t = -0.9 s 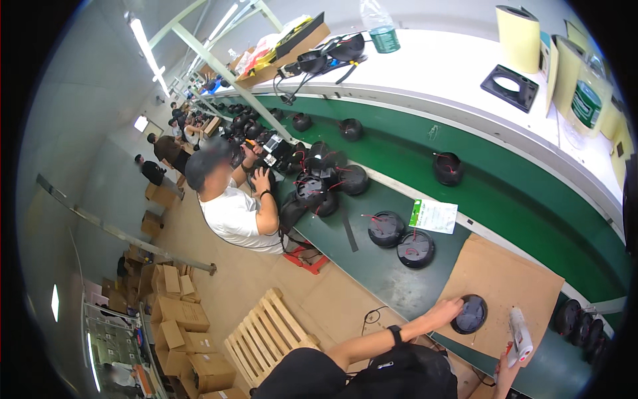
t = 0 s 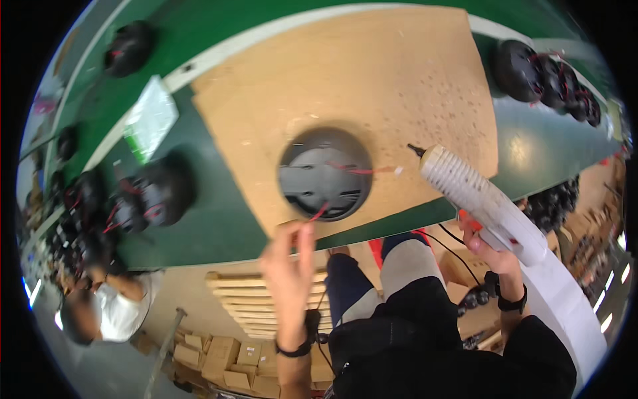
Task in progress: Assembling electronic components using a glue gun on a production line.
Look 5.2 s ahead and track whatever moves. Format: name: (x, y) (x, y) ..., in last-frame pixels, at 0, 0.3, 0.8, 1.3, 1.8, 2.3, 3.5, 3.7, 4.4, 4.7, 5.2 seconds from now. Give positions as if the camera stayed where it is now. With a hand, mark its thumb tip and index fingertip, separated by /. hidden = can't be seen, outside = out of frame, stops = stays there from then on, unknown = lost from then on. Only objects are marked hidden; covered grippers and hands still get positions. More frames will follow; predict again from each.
round black plastic housing with wires: (325, 175) (336, 176) (343, 171) (336, 172) (332, 177) (325, 177) (321, 179) (332, 174) (317, 172) (342, 180) (200, 238)
white glue gun: (480, 202) (441, 289) (423, 265) (431, 271) (428, 269) (432, 268) (405, 241) (422, 243) (410, 246) (426, 243) (537, 205)
left hand: (311, 225)/(307, 226) (306, 190)/(299, 188) (315, 182)/(307, 177) (312, 194)/(306, 187) (311, 247)/(305, 231) (297, 175)/(295, 153) (336, 145)/(333, 140) (334, 150)/(333, 141) (294, 206)/(288, 145) (342, 225)/(318, 150) (230, 249)/(182, 245)
right hand: (468, 243)/(467, 223) (448, 297)/(444, 269) (429, 284)/(430, 261) (437, 291)/(440, 268) (431, 288)/(436, 268) (433, 290)/(435, 259) (424, 266)/(427, 236) (435, 267)/(439, 238) (430, 267)/(431, 238) (451, 281)/(448, 247) (514, 245)/(520, 210)

